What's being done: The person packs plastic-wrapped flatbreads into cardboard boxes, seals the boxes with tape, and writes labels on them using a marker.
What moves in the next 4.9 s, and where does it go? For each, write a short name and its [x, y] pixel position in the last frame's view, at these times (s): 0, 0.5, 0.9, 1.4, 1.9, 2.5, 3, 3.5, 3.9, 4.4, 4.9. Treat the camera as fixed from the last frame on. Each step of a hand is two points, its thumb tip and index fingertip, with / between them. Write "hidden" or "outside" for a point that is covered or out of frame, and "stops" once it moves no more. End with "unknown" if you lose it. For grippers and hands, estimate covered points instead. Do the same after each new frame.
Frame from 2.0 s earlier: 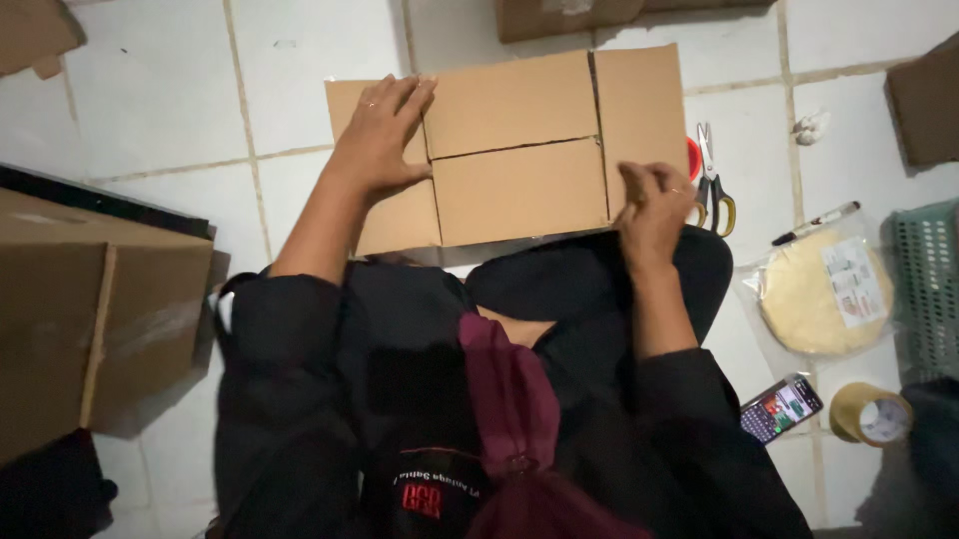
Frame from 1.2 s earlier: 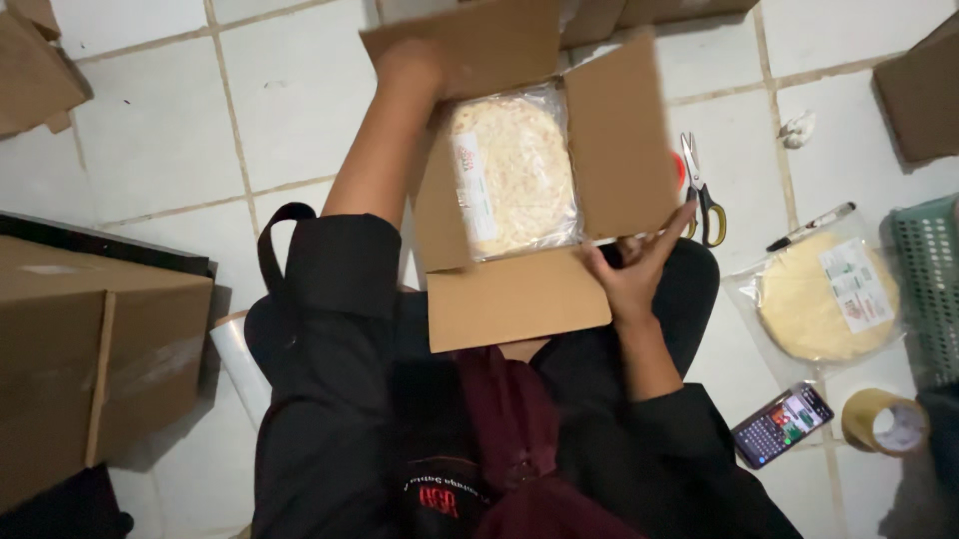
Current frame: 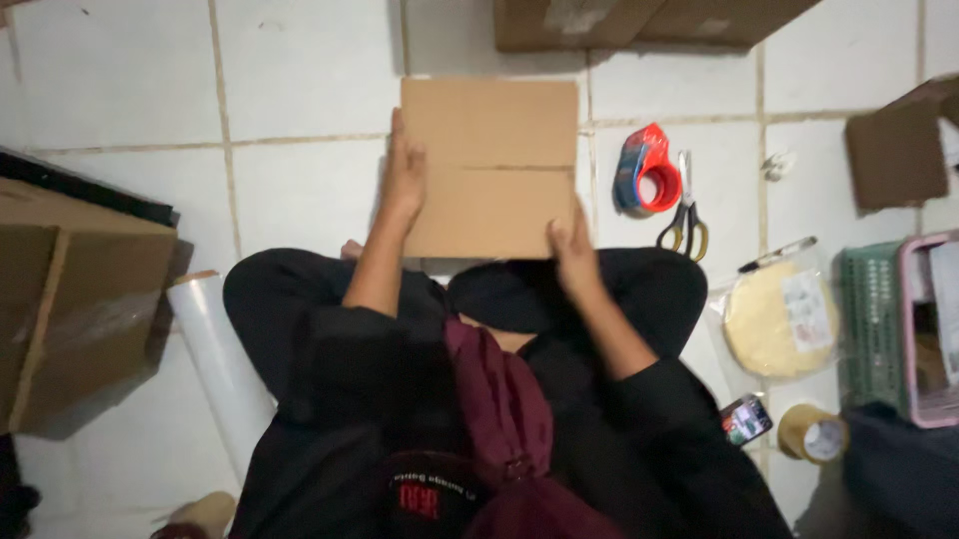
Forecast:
cardboard box with flatbread: [489, 168] [460, 152] [466, 155] [451, 165] [427, 184] [406, 191] [406, 191] [406, 191] [406, 191] [425, 185] [449, 168]
red and blue tape dispenser: [647, 171] [647, 171] [647, 171] [646, 158] [560, 134] [476, 173] [457, 181] [413, 185] [429, 180] [432, 172] [567, 206]
left hand: [420, 145]/[393, 105] [396, 128]/[370, 82] [404, 129]/[381, 83] [409, 115]/[400, 72] [397, 130]/[426, 93] [432, 133]/[457, 148] [310, 90]/[325, 102] [369, 142]/[369, 153] [328, 115]/[367, 131] [397, 163]/[387, 96] [442, 195]/[426, 115]
right hand: [552, 221]/[574, 191] [614, 76]/[590, 51] [599, 52]/[558, 40] [631, 183]/[677, 159] [593, 168]/[621, 108] [511, 204]/[518, 158] [490, 221]/[498, 165] [446, 216]/[446, 169] [460, 210]/[460, 167] [456, 202]/[454, 156] [582, 243]/[593, 209]

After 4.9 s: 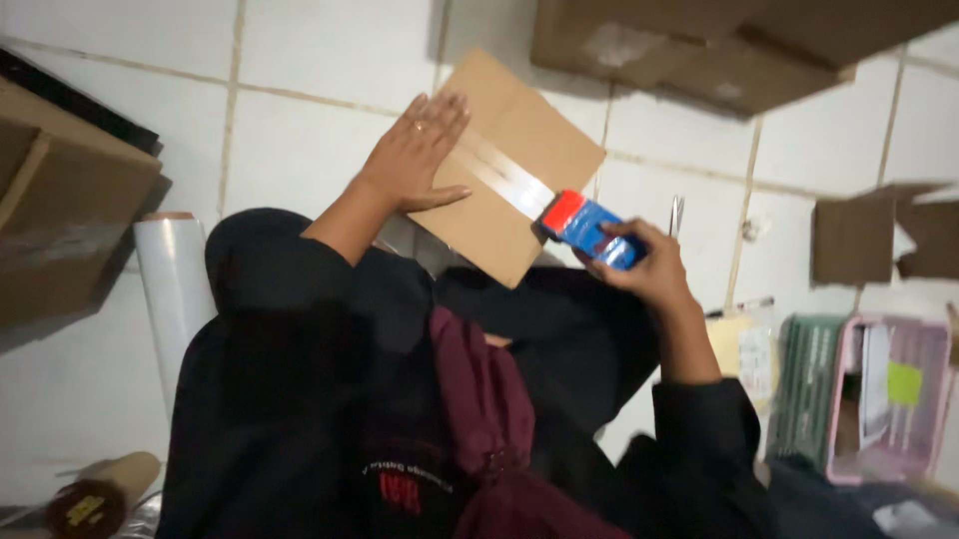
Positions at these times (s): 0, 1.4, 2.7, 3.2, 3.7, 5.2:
cardboard box with flatbread: [498, 169] [454, 110] [474, 148] [476, 159] [522, 178] [523, 180]
red and blue tape dispenser: [589, 229] [542, 236] [632, 216] stops
purple marker pen: hidden hidden hidden hidden [757, 363] [480, 167]
left hand: [466, 196]/[468, 116] [478, 204]/[519, 172] [424, 73]/[392, 35] [400, 97]/[417, 103] [428, 190]/[462, 196] [529, 383]/[521, 384]
right hand: [594, 266]/[609, 237] [540, 259]/[558, 235] [718, 353]/[744, 346] [624, 357]/[645, 343] [735, 313]/[745, 319] [440, 159]/[447, 159]

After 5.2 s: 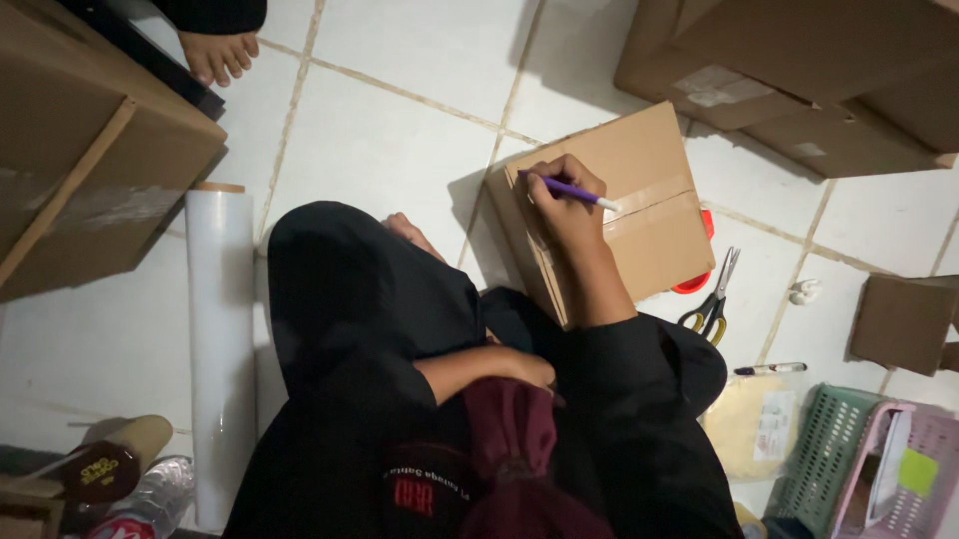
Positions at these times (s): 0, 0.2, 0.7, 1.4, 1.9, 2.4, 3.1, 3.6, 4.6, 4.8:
cardboard box with flatbread: [602, 213] [602, 213] [602, 213] [602, 213] [602, 213] [602, 213] [602, 213] [602, 213] [578, 205] [574, 201]
purple marker pen: [572, 192] [573, 194] [581, 191] [584, 190] [599, 187] [609, 186] [662, 302] [631, 311] [716, 266] [698, 255]
left hand: [553, 403]/[543, 400] [554, 400]/[544, 394] [555, 400]/[548, 393] [551, 398]/[544, 388] [555, 396]/[550, 390] [561, 404]/[553, 397] [569, 300]/[567, 282] [582, 327]/[574, 307] [496, 153]/[485, 139] [505, 150]/[488, 142]
right hand: [533, 174]/[540, 176] [534, 177]/[538, 179] [540, 176]/[548, 177] [544, 170]/[554, 174] [555, 166]/[561, 172] [571, 164]/[575, 169] [676, 283]/[624, 281] [631, 291]/[593, 289] [703, 225]/[684, 220] [692, 228]/[657, 211]

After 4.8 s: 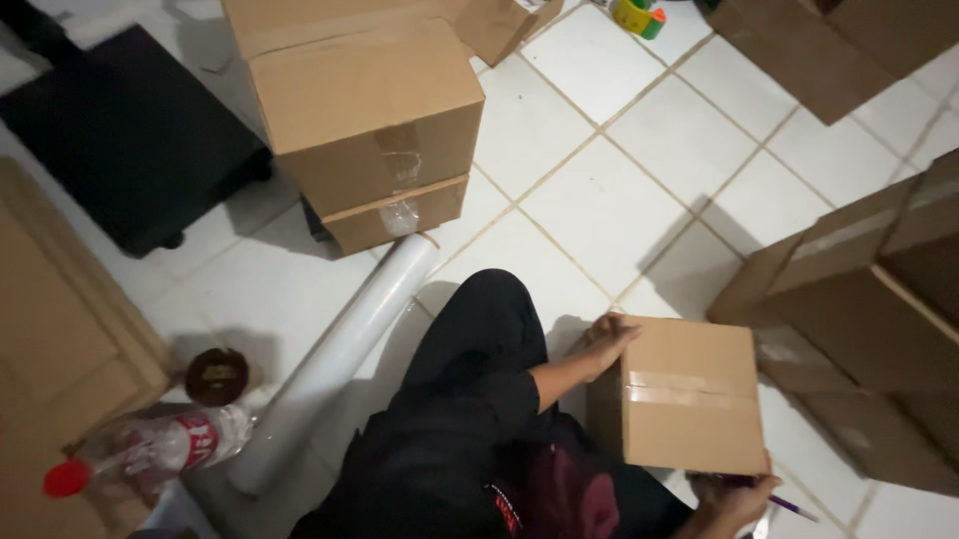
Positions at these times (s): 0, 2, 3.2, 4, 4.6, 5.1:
cardboard box with flatbread: [679, 395] outside hidden hidden outside hidden
purple marker pen: [782, 503] [586, 309] hidden hidden hidden [780, 509]
taped cardboard box: hidden hidden hidden outside [691, 398] [683, 381]
left hand: [640, 327]/[621, 317] outside [929, 169]/[930, 120] [934, 329]/[942, 275] [635, 360]/[650, 312] [642, 340]/[665, 313]
right hand: [782, 475]/[754, 441] [558, 294]/[535, 278] [863, 495]/[884, 515] outside [683, 466]/[710, 441] [596, 447]/[645, 437]

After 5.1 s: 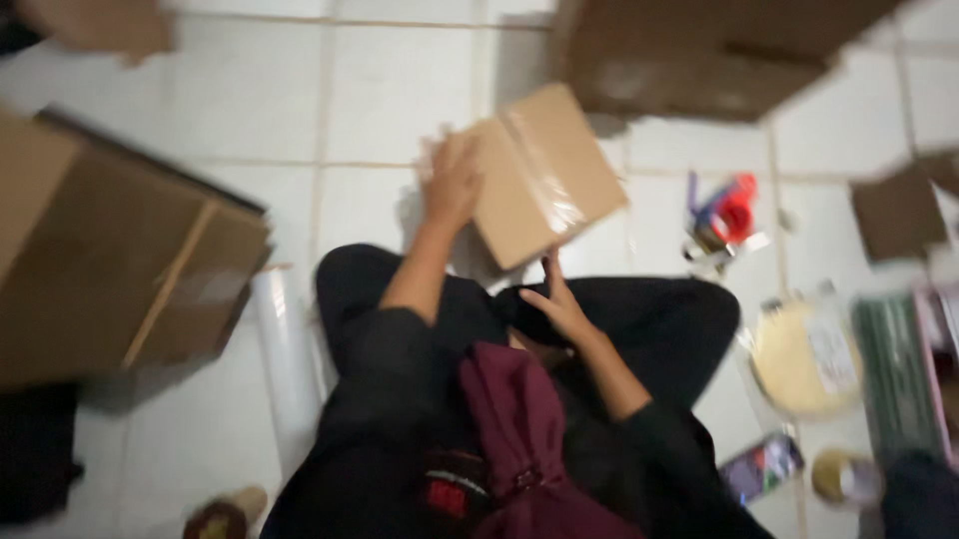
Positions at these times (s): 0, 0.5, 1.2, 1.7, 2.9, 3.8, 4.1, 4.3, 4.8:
taped cardboard box: [536, 177] [526, 173] [510, 166] [475, 183] [524, 168] [515, 167] stops
black and yellow scissors: [716, 258] [735, 237] [729, 242] [626, 246] [603, 273] [600, 272] [600, 269] [589, 256] [580, 253]
left hand: [480, 178]/[474, 139] [529, 264]/[512, 176] [513, 253]/[499, 185] [513, 250]/[504, 207] [543, 246]/[548, 212] [550, 235]/[555, 213] stops
right hand: [524, 291]/[551, 245] [704, 224]/[725, 223] [713, 234]/[714, 244] [623, 279]/[644, 248] [603, 303]/[633, 270] [626, 297]/[610, 301] [624, 291]/[607, 296] [613, 277]/[601, 285] [603, 272]/[589, 278]

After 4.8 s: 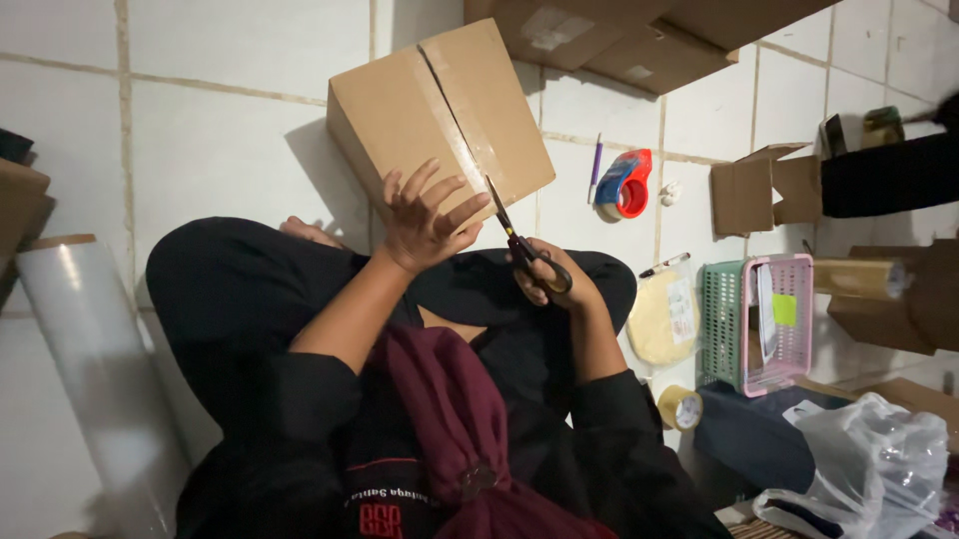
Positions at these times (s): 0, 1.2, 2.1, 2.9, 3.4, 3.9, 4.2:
taped cardboard box: [441, 132] [438, 132] [435, 131] [428, 129] [422, 128] [409, 131] [413, 132]
black and yellow scissors: [520, 243] [526, 234] [507, 187] [540, 217] [488, 143] [458, 87] [541, 94]
left hand: [479, 219]/[488, 198] [480, 222]/[488, 198] [473, 221]/[477, 182] [477, 216]/[494, 204] [476, 215]/[491, 205] [474, 211]/[490, 194] [397, 211]/[429, 175]
right hand: [539, 261]/[515, 261] [532, 254]/[529, 252] [519, 199]/[508, 211] [556, 224]/[534, 236] [500, 143]/[498, 171] [454, 70]/[466, 74] [512, 114]/[548, 91]

